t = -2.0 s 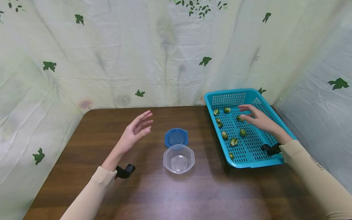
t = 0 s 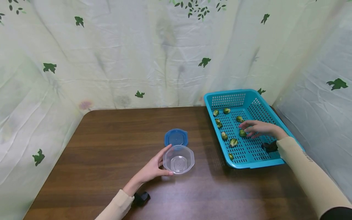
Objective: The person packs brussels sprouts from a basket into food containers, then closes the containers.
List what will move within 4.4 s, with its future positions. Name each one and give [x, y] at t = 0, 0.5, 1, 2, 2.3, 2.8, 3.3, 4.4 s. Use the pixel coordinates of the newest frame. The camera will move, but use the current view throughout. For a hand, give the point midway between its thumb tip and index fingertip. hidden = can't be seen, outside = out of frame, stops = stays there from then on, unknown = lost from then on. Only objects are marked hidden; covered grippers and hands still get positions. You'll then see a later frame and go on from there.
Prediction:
green brussels sprout: [243, 133] [242, 134] [241, 129] [235, 123] [227, 125] [212, 133] [200, 141] [180, 160]
right hand: [237, 129] [236, 132] [234, 127] [228, 121] [221, 123] [206, 131] [194, 139] [174, 160]

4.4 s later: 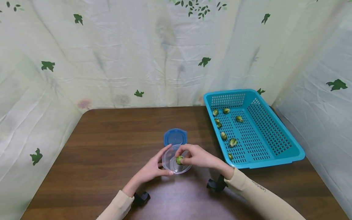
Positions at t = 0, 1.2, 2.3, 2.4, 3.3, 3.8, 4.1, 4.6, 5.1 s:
right hand: [173, 159] [180, 147] [208, 130] [210, 129] [224, 125] [228, 129] [229, 132] [226, 138] [226, 139]

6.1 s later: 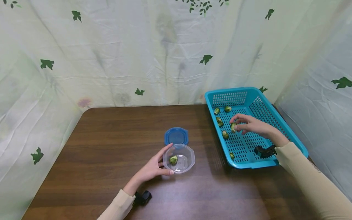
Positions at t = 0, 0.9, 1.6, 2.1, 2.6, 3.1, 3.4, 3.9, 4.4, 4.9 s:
large pale brussels sprout: [234, 128] [223, 129] [206, 138] [194, 144] [186, 149] [183, 150] [182, 151] [182, 158] stops
right hand: [227, 125] [215, 126] [198, 136] [187, 142] [178, 148] [175, 150] [174, 151] [175, 152] [178, 146] [186, 139]

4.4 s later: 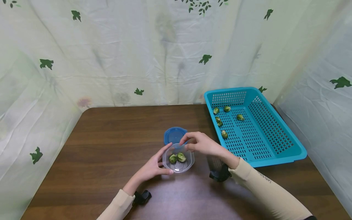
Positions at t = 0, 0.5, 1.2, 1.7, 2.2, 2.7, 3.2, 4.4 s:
right hand: [177, 146] [185, 139] [204, 127] [215, 123] [220, 122] [221, 126] [220, 129] [221, 129]

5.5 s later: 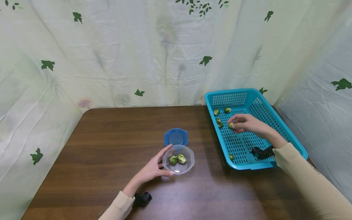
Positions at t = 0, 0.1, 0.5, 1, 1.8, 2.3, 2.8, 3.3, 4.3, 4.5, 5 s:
yellow-green brussels sprout: [232, 125] [231, 125] [224, 127] [214, 132] [197, 144] [187, 154] [179, 161] [177, 169] stops
right hand: [225, 125] [224, 125] [217, 126] [208, 132] [191, 143] [180, 153] [173, 160] [172, 162] [193, 141] [199, 138] [213, 133]

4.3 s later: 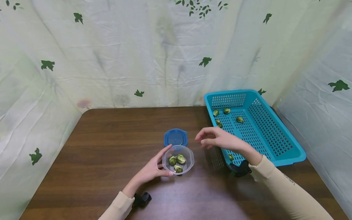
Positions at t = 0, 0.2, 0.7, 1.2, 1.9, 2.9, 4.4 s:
right hand: [193, 141] [198, 138] [212, 133] [222, 130] [225, 137] [224, 150] [223, 150]

